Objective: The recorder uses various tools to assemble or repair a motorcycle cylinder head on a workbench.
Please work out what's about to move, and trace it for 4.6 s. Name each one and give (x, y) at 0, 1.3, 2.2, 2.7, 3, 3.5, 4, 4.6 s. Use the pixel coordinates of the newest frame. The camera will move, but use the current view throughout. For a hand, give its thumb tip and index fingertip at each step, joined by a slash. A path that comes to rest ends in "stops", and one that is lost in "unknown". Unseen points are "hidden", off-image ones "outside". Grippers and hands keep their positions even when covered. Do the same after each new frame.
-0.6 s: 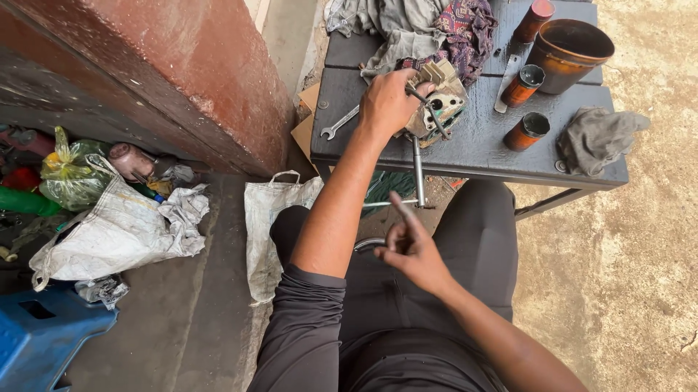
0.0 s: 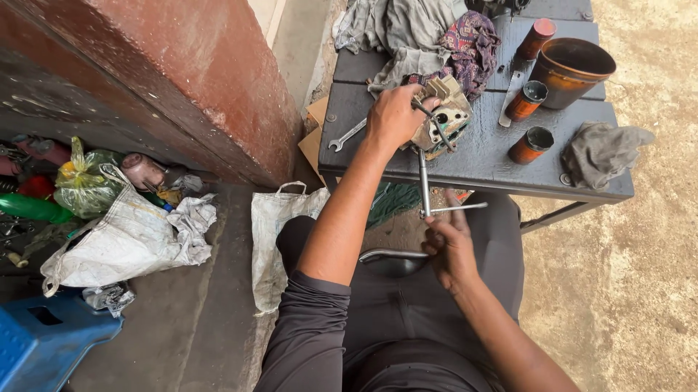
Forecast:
right hand: (423, 228)/(431, 195) (421, 242)/(415, 209) (436, 229)/(444, 193) (418, 245)/(431, 207) (438, 225)/(464, 181) (424, 228)/(444, 195) (407, 241)/(414, 205) (427, 236)/(451, 188)

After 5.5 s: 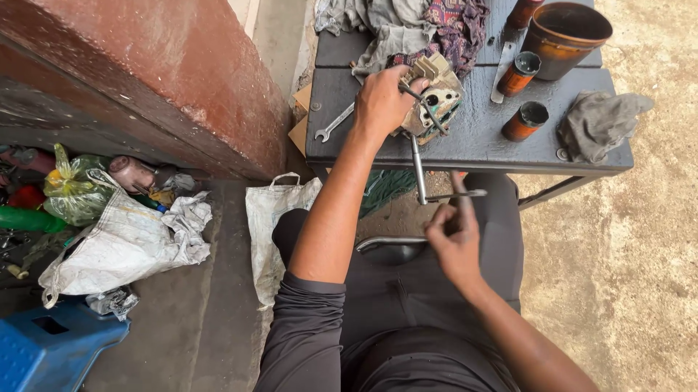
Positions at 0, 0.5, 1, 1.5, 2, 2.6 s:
right hand: (431, 222)/(459, 173) (424, 226)/(456, 177) (399, 251)/(411, 192) (391, 251)/(390, 199) (398, 245)/(400, 201) (420, 226)/(424, 215)

